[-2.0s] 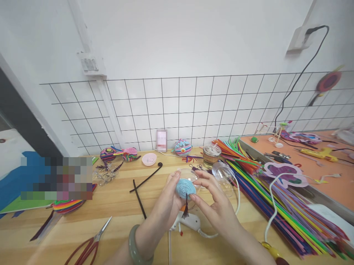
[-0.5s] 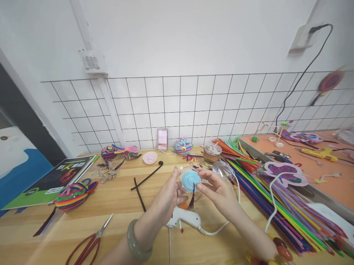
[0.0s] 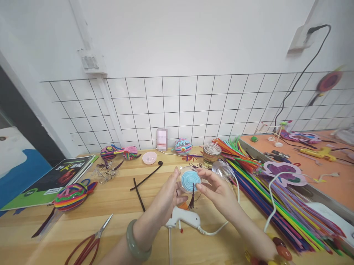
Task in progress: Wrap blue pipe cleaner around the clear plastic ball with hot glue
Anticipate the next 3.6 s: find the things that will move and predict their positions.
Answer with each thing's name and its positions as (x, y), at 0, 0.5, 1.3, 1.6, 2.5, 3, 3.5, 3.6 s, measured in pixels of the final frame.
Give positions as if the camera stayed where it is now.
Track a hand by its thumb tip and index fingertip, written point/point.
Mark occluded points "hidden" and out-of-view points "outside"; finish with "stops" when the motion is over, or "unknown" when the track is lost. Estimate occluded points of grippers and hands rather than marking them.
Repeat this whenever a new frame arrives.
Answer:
clear plastic ball with blue coil and tassel: (190, 180) (188, 182) (187, 184) (186, 185) (185, 186) (185, 186) (177, 177) (174, 175)
left hand: (178, 166)/(191, 171) (184, 170)/(189, 172) (186, 173)/(184, 176) (187, 173)/(184, 175) (189, 176)/(182, 174) (188, 176)/(182, 173) (180, 168)/(175, 167) (177, 166)/(172, 165)
right hand: (198, 183)/(199, 177) (196, 186)/(196, 179) (194, 189)/(193, 182) (193, 191)/(192, 184) (192, 193)/(190, 185) (192, 194)/(191, 182) (194, 189)/(195, 174) (197, 186)/(196, 172)

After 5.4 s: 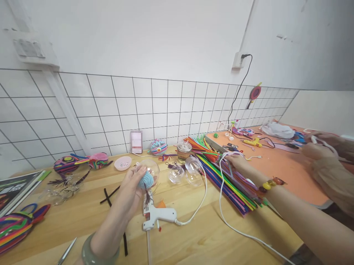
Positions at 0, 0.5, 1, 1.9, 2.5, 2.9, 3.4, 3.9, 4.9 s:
clear plastic ball with blue coil and tassel: (148, 175) (148, 177) (146, 177) (131, 171) (130, 171) (126, 170) (116, 168) (123, 170) (125, 170)
white hot glue gun: (157, 214) (157, 214) (157, 214) (157, 214) (157, 214) (149, 212) (166, 164) (170, 168) (166, 170)
light blue pipe cleaner: hidden hidden (221, 175) hidden hidden (187, 195) (187, 195) hidden hidden
left hand: (147, 166)/(146, 166) (148, 167)/(146, 167) (145, 166)/(146, 167) (127, 160)/(129, 160) (125, 160)/(129, 160) (122, 159)/(126, 159) (111, 156)/(113, 157) (119, 158)/(123, 157) (123, 158)/(127, 156)

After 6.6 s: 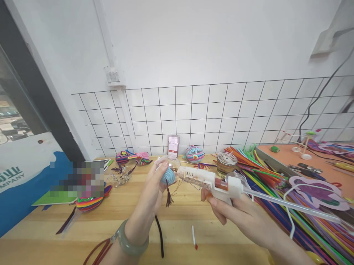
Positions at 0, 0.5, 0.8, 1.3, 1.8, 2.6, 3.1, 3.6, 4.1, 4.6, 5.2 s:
clear plastic ball with blue coil and tassel: (169, 173) (169, 173) (169, 173) (170, 173) (170, 173) (169, 173) (164, 171) (133, 163) (149, 166) (162, 168) (179, 178)
white hot glue gun: (213, 183) (215, 182) (215, 182) (215, 182) (215, 182) (215, 182) (214, 182) (196, 188) (183, 219) (193, 221) (193, 221)
light blue pipe cleaner: (246, 227) (246, 227) (246, 227) (246, 227) (246, 227) (246, 227) (246, 227) (246, 227) (246, 227) (235, 216) (218, 200)
left hand: (168, 161)/(170, 159) (169, 161)/(171, 159) (168, 161)/(171, 159) (169, 162)/(171, 159) (168, 162)/(171, 159) (167, 161)/(170, 159) (162, 159)/(165, 159) (126, 151)/(133, 154) (144, 154)/(147, 156) (156, 158)/(159, 159) (175, 167)/(177, 166)
right hand: (208, 196)/(208, 208) (210, 196)/(207, 206) (209, 196)/(207, 205) (209, 197)/(206, 206) (209, 197)/(207, 206) (210, 197)/(208, 207) (210, 196)/(207, 205) (197, 196)/(196, 200) (197, 220)/(191, 217) unknown

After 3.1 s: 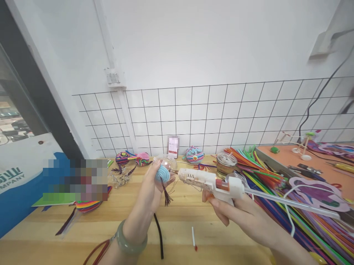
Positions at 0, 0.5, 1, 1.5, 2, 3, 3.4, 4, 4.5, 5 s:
clear plastic ball with blue coil and tassel: (164, 172) (133, 164) (149, 167) (162, 169) (179, 179) (188, 185) stops
white hot glue gun: (213, 184) (196, 189) (183, 220) (194, 223) stops
light blue pipe cleaner: hidden hidden (243, 222) (234, 214) (217, 201) (225, 230) (228, 234) hidden hidden hidden
left hand: (162, 160)/(165, 160) (127, 153)/(133, 155) (144, 155)/(147, 157) (156, 159)/(159, 160) (175, 169)/(177, 167) (185, 174)/(184, 169) (186, 175)/(184, 170) (188, 176)/(184, 170) stops
right hand: (210, 198)/(207, 207) (197, 197)/(196, 201) (197, 222)/(191, 218) unknown

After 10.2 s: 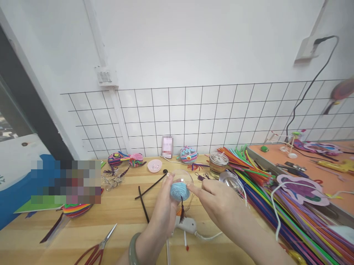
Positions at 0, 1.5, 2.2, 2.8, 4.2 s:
clear plastic ball with blue coil and tassel: (181, 188) (186, 188) (186, 189) (187, 189) (188, 192)
left hand: (173, 173)/(178, 173) (186, 182)/(187, 180) (187, 181)/(182, 173) (186, 183)/(181, 176) (189, 185)/(182, 178)
right hand: (202, 190)/(188, 186) (203, 189)/(193, 187) (205, 189)/(193, 186) (203, 188)/(193, 189) (203, 188)/(198, 192)

